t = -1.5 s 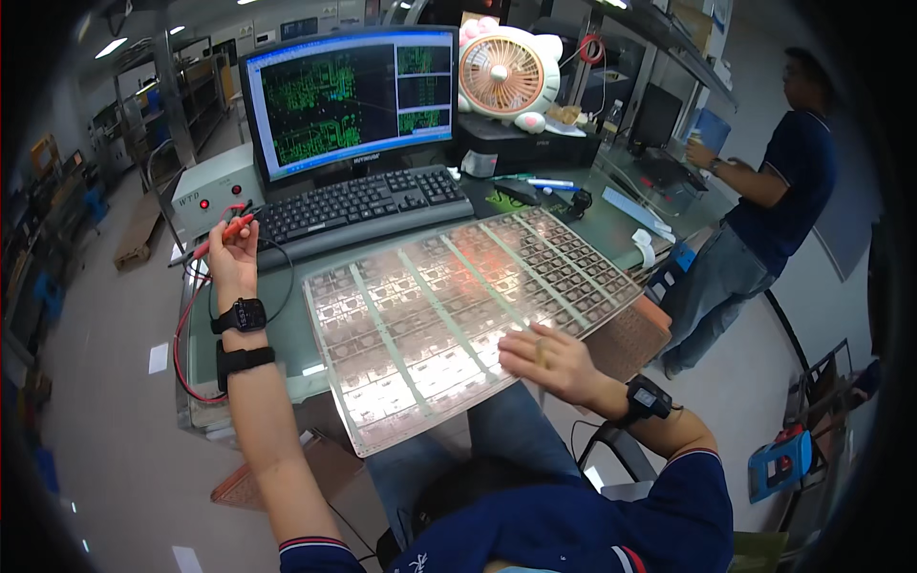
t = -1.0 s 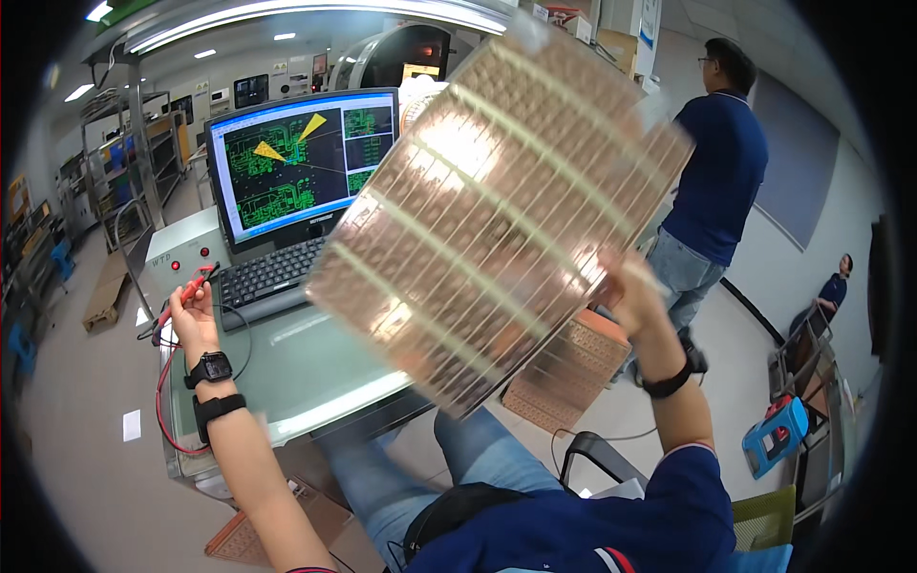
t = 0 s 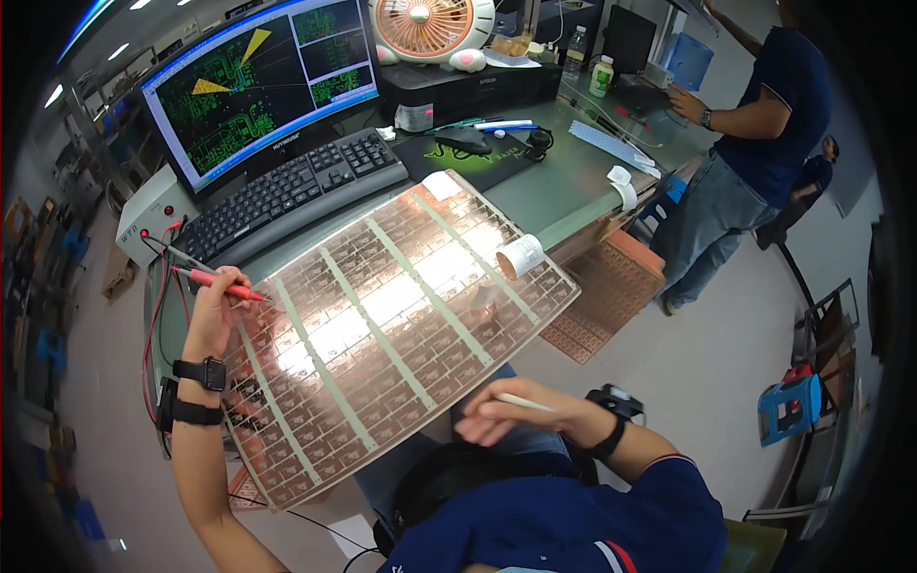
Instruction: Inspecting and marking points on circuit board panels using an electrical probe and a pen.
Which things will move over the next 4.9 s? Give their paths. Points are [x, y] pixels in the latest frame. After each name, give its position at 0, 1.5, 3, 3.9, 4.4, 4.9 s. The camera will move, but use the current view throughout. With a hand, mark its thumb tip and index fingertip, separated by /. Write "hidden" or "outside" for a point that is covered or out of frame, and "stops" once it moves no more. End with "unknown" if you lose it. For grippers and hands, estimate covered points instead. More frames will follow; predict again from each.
red test probe: [226, 286] [225, 300] [285, 305] stops
gray test probe: [198, 265] [204, 280] [271, 276] stops
white pen with yellow tip: [524, 403] hidden [430, 204] [446, 216] [461, 185] [465, 183]
left hand: [232, 268]/[238, 279] [232, 283]/[235, 295] [288, 275]/[319, 298] [297, 277]/[323, 294] [296, 278]/[322, 298] [292, 279]/[318, 302]
right hand: [482, 407]/[470, 412] [613, 180]/[627, 165] [424, 228]/[407, 191] [427, 219]/[440, 204] [438, 193]/[447, 190] [440, 192]/[446, 192]

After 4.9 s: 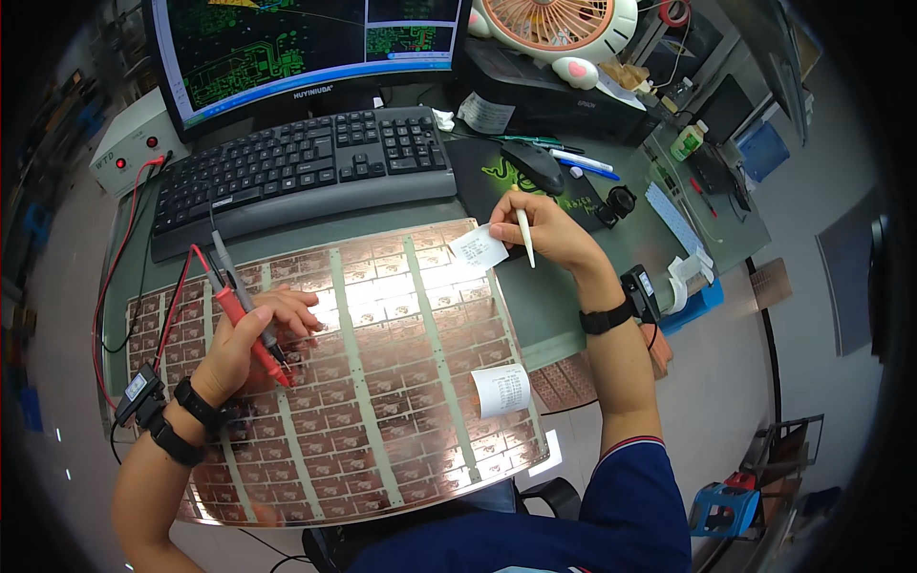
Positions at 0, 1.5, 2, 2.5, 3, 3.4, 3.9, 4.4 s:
white pen with yellow tip: [524, 232] [425, 132] [427, 139] [406, 129] [430, 118] [474, 120] [484, 121] [485, 122]
right hand: [492, 231]/[497, 231] [401, 117]/[401, 120] [411, 122]/[415, 123] [395, 115]/[399, 116] [415, 110]/[418, 107] [458, 102]/[463, 102] [475, 103]/[476, 102] [476, 105]/[477, 102]

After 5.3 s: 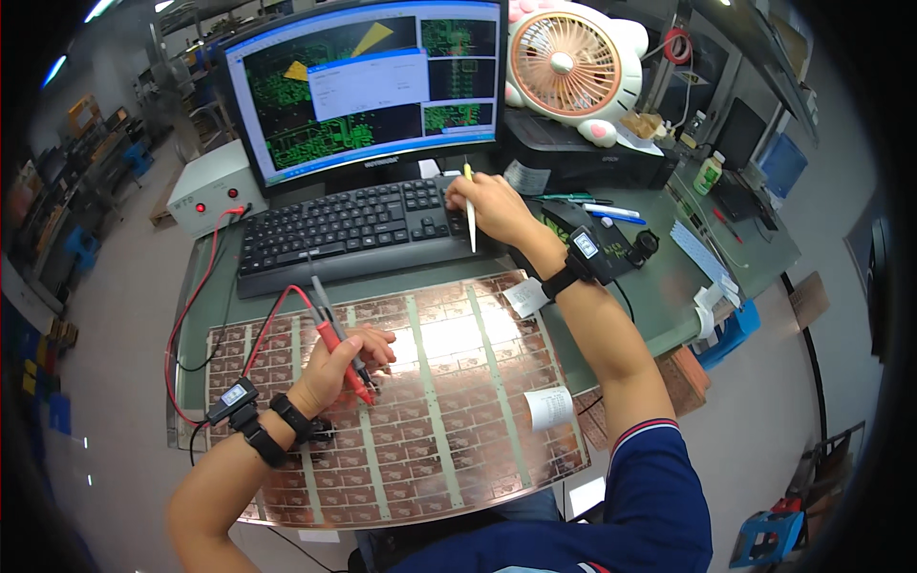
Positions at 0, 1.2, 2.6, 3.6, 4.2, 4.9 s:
white pen with yellow tip: [470, 209] [515, 184] [485, 187] [510, 191] [475, 217] [489, 189]
right hand: [457, 201]/[459, 201] [500, 163]/[495, 170] [470, 180]/[474, 171] [497, 182]/[502, 172] [456, 207]/[459, 207] [480, 176]/[483, 177]

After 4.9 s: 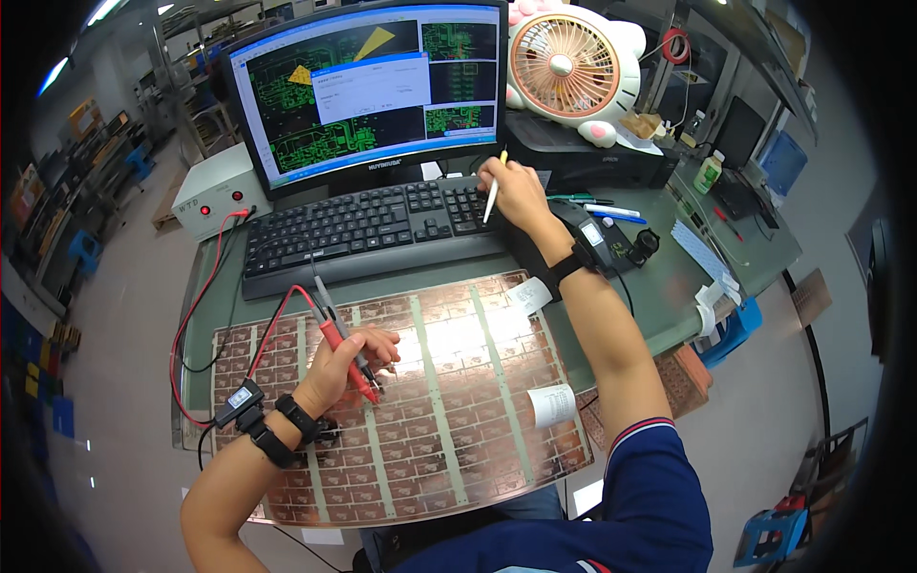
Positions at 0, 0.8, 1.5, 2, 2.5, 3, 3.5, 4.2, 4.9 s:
red test probe: [348, 361] [350, 359] [341, 361] [342, 360] [343, 360] [343, 358] [342, 350] [337, 295] [229, 304]
gray test probe: [335, 317] [336, 314] [327, 318] [331, 317] [330, 317] [330, 315] [331, 306] [316, 262] hidden
white pen with yellow tip: [494, 189] [485, 203] [513, 234] [513, 234] [516, 227] [513, 230] [517, 231] [523, 227] [535, 322]
left hand: [359, 333]/[385, 360] [361, 332]/[387, 360] [352, 333]/[376, 362] [354, 334]/[377, 360] [354, 333]/[377, 361] [354, 330]/[379, 360] [354, 323]/[378, 352] [335, 265]/[356, 276] [225, 268]/[258, 271]
right hand: [484, 176]/[488, 178] [469, 193]/[469, 192] [500, 218]/[497, 209] [502, 219]/[500, 211] [505, 216]/[503, 199] [503, 221]/[502, 205] [505, 220]/[504, 208] [512, 217]/[511, 201] [505, 325]/[503, 301]

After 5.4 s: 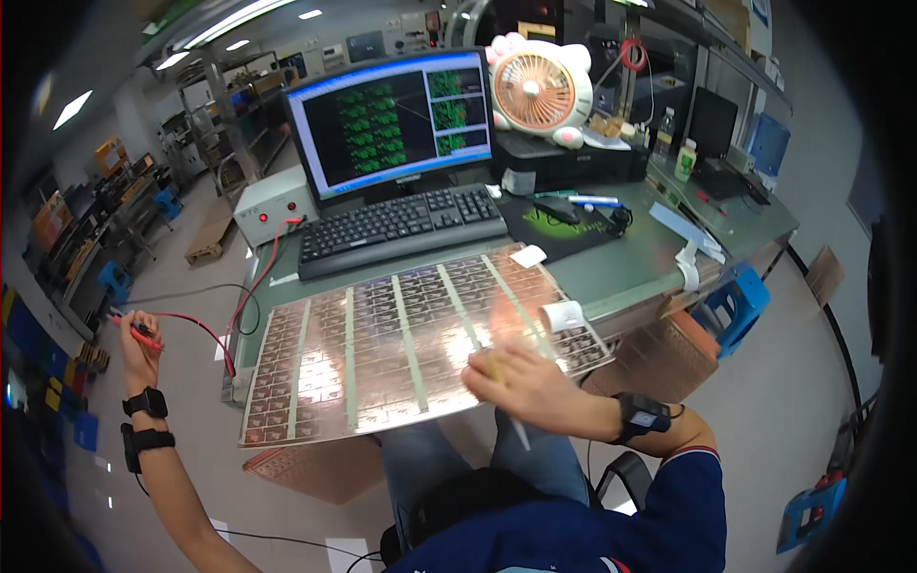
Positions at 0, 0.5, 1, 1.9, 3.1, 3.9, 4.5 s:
copper circuit board panel: [418, 347] [591, 185] [539, 354] [500, 354] stops
red test probe: [139, 335] [188, 317] [334, 259] [399, 281] [397, 285] [396, 288] [394, 293]
gray test probe: hidden hidden [303, 248] [392, 253] [389, 257] [389, 261] [404, 242]
white pen with yellow tip: [509, 404] [550, 442] [585, 472] [650, 477] [547, 237] [538, 238] [423, 260]
left hand: [132, 308]/[141, 326] [179, 296]/[191, 306] [343, 247]/[351, 245] [420, 285]/[419, 287] [420, 288]/[416, 288] [421, 292]/[418, 290] [416, 296]/[417, 288]
right hand: [496, 391]/[475, 370] [647, 331]/[636, 315] [547, 446]/[542, 432] [626, 486]/[619, 493] [528, 234]/[524, 222] [518, 234]/[513, 224] [398, 254]/[411, 251]

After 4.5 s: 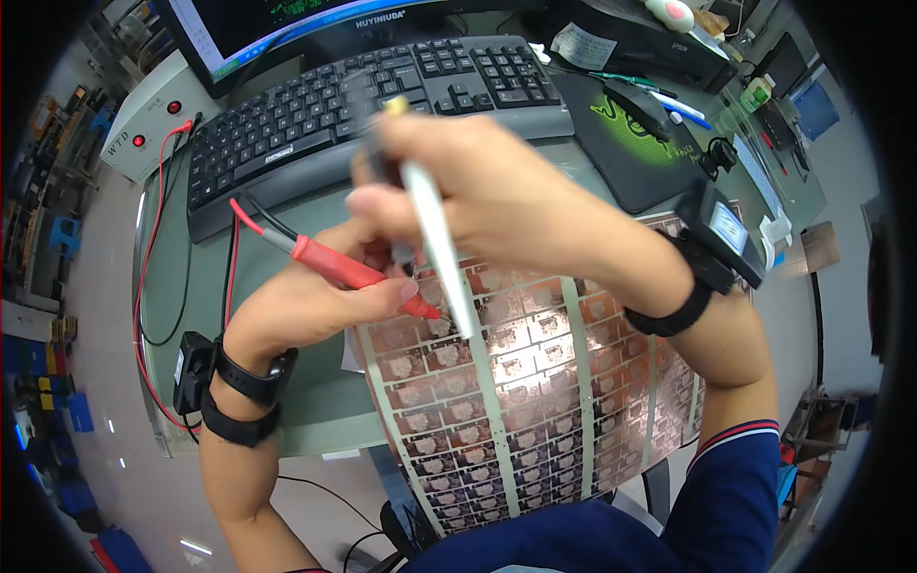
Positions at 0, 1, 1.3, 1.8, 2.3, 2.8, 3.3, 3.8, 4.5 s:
red test probe: [364, 278] [364, 284] [366, 290] [367, 291] [368, 296] [369, 294] [356, 271] [363, 258] [363, 258]
gray test probe: [381, 172] [571, 275] [570, 276] [570, 277] [570, 278] [572, 281] [413, 203] [394, 185] [390, 181]
white pen with yellow tip: [433, 222] [583, 291] [580, 291] [579, 291] [578, 293] [580, 295] [464, 246] [559, 339] [547, 371]
left hand: [413, 290]/[412, 257] [436, 303]/[409, 279] [432, 312]/[406, 287] [433, 309]/[409, 290] [433, 309]/[408, 291] [433, 311]/[404, 289] [402, 296]/[428, 274] [411, 259]/[392, 302] [412, 258]/[394, 301]
right hand: [366, 213]/[399, 192] [515, 300]/[534, 283] [513, 303]/[533, 283] [511, 306]/[531, 286] [511, 308]/[532, 288] [514, 309]/[534, 289] [410, 256]/[430, 232] [509, 339]/[486, 329] [492, 355]/[500, 346]

